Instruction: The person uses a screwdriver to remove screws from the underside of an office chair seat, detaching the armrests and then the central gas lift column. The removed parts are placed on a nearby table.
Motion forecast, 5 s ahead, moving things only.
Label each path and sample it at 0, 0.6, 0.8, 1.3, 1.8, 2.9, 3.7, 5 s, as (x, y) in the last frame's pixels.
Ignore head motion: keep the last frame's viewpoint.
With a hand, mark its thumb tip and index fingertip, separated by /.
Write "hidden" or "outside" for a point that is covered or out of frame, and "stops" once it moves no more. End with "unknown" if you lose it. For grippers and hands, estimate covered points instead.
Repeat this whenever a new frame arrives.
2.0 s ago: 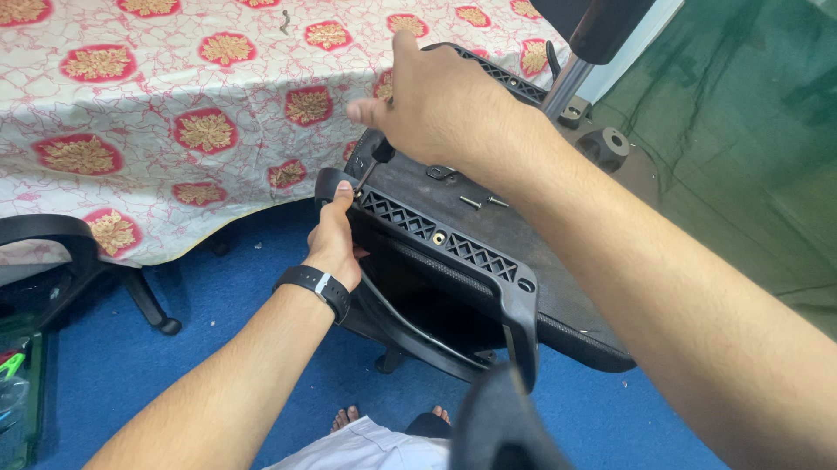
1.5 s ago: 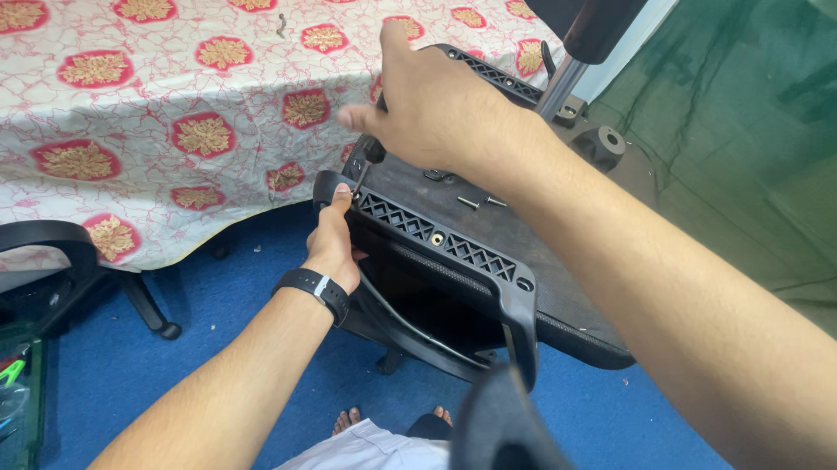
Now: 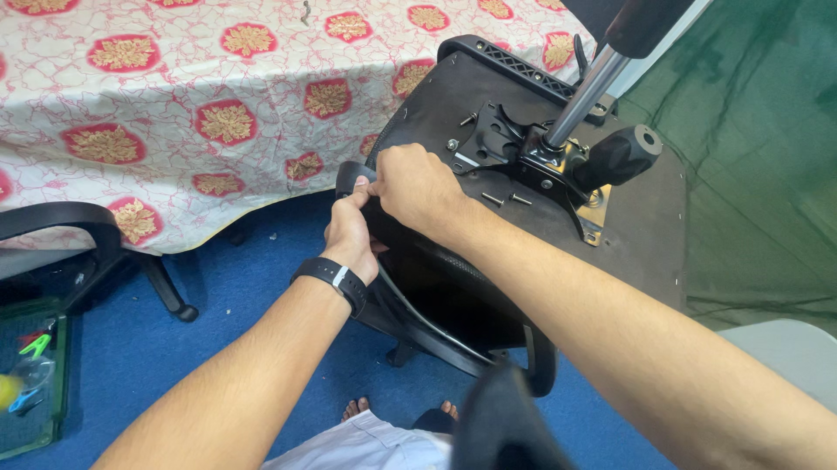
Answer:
right hand: (377, 190)/(389, 187) (384, 190)/(382, 182) (386, 189)/(388, 180) (386, 188)/(387, 179) (381, 189)/(378, 181) (381, 185)/(390, 177) (379, 186)/(384, 176) (375, 185)/(379, 169)

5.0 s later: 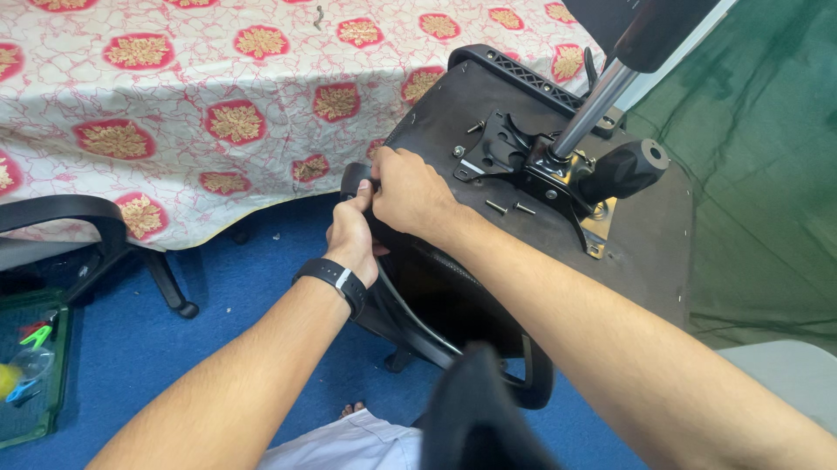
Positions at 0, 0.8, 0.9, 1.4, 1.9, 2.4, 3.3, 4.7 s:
black-handled screwdriver: hidden hidden hidden hidden hidden (476, 230) (493, 223) (545, 144)
black office chair seat with armrests: (536, 214) (535, 213) (535, 213) (536, 213) (535, 211) (548, 206) (553, 214) (496, 217)
silver screw: hidden hidden hidden hidden hidden (415, 163) (461, 178) (461, 178)
left hand: (364, 180)/(379, 200) (363, 178)/(377, 200) (363, 179)/(377, 200) (362, 178)/(381, 197) (362, 178)/(376, 199) (365, 178)/(361, 203) (365, 184)/(374, 220) (380, 161)/(356, 185)
right hand: (377, 192)/(381, 176) (379, 193)/(382, 179) (377, 190)/(386, 175) (378, 193)/(383, 177) (377, 188)/(380, 181) (421, 165)/(423, 161) (459, 155)/(463, 142) (535, 100)/(556, 69)

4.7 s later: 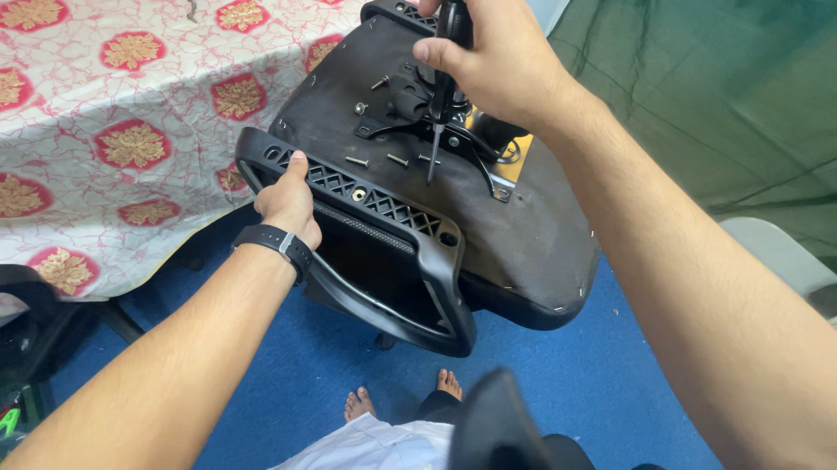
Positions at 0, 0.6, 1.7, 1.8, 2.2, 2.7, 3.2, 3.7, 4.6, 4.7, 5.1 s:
black-handled screwdriver: (442, 94) (473, 81) (608, 96) (623, 97) (666, 81) (659, 57) (648, 69) (648, 80) (653, 58) (655, 58) (667, 55)
black office chair seat with armrests: (434, 180) (436, 173) (459, 186) (455, 185) (449, 185) (465, 173) (465, 173) (466, 178) (441, 184) (443, 182) (447, 174)
left hand: (298, 152)/(286, 183) (379, 185)/(371, 210) (355, 154)/(341, 167) (350, 151)/(325, 171) (340, 128)/(298, 132) (425, 133)/(430, 129) (536, 175)/(540, 175) (582, 152)/(577, 136) (569, 142)/(563, 140) (571, 144)/(566, 135) (574, 148)/(564, 133)
right hand: (417, 49)/(429, 10) (455, 40)/(471, 13) outside/(638, 10) outside/(657, 10) outside/(709, 3) outside (667, 20)/(681, 2) (660, 36)/(674, 20) (662, 15)/outside (666, 14)/outside (679, 13)/outside

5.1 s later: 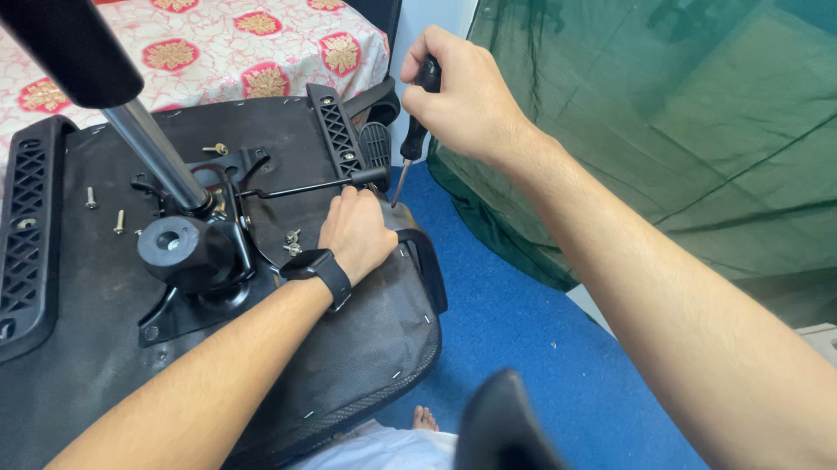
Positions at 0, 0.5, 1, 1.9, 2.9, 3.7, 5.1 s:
black-handled screwdriver: (415, 136) (439, 124) (459, 232) (456, 259) (447, 341) (432, 219) (340, 198)
black office chair seat with armrests: (209, 281) (217, 283) (214, 286) (210, 291) (187, 279) (172, 249) (185, 245)
gas lift column with wheeled base and mounting plate: (154, 153) (154, 153) (154, 153) (154, 153) (154, 153) (154, 153) (172, 142)
left hand: (375, 227)/(368, 208) (368, 210)/(362, 211) (351, 245)/(348, 236) (356, 263)/(356, 246) (318, 282)/(318, 275) (331, 245)/(328, 258) (252, 247)/(201, 245)
right hand: (412, 90)/(416, 72) (447, 54)/(453, 33) (414, 195)/(419, 191) (393, 268)/(417, 224) (361, 345)/(396, 316) (409, 200)/(427, 184) (319, 200)/(330, 168)

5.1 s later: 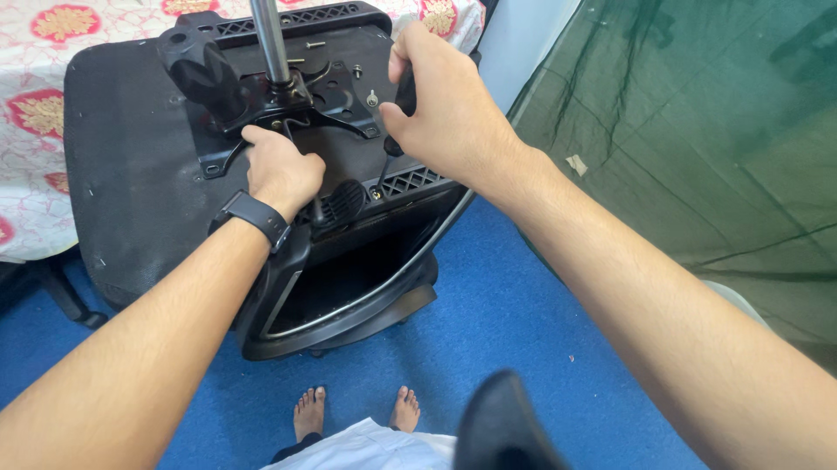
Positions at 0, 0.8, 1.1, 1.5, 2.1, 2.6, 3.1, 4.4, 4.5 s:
black-handled screwdriver: (396, 134) (385, 136) (410, 114) (395, 163) (386, 191) (346, 206) stops
black office chair seat with armrests: (249, 157) (252, 157) (258, 156) (266, 167) (273, 177) stops
gas lift column with wheeled base and mounting plate: (269, 37) (233, 28) (222, 27) (219, 28) (235, 34) (231, 17) outside outside outside
left hand: (309, 159)/(267, 146) (247, 145)/(260, 152) (232, 145)/(246, 153) (240, 148)/(239, 151) (246, 75)/(225, 41) (274, 18)/outside outside outside outside
right hand: (383, 105)/(402, 73) (372, 102)/(388, 64) (417, 76)/(440, 55) (412, 137)/(431, 127) (392, 182)/(405, 170) (312, 157)/(329, 133) (183, 55)/(225, 12) outside outside

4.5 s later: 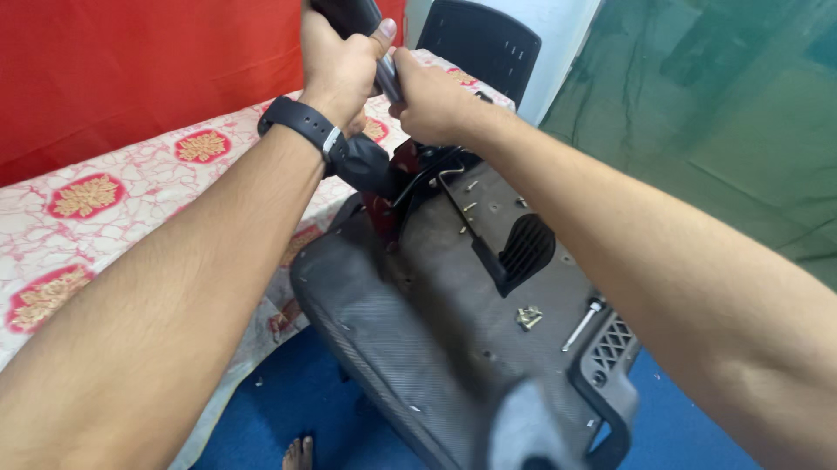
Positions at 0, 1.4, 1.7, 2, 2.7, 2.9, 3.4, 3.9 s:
gas lift column with wheeled base and mounting plate: (388, 78) (201, 122) (200, 133) (203, 142) (213, 158) (215, 162) (220, 168) (225, 164)
left hand: (387, 24)/outside (208, 127)/(210, 123) (208, 141)/(214, 138) (210, 152)/(218, 152) (222, 169)/(232, 170) (224, 173)/(235, 173) (230, 181)/(238, 180) (227, 182)/(252, 186)
right hand: (400, 111)/(405, 72) (260, 146)/(234, 120) (257, 154)/(230, 126) (254, 159)/(231, 133) (256, 168)/(241, 151) (257, 168)/(243, 154) (264, 173)/(250, 161) (265, 169)/(258, 151)

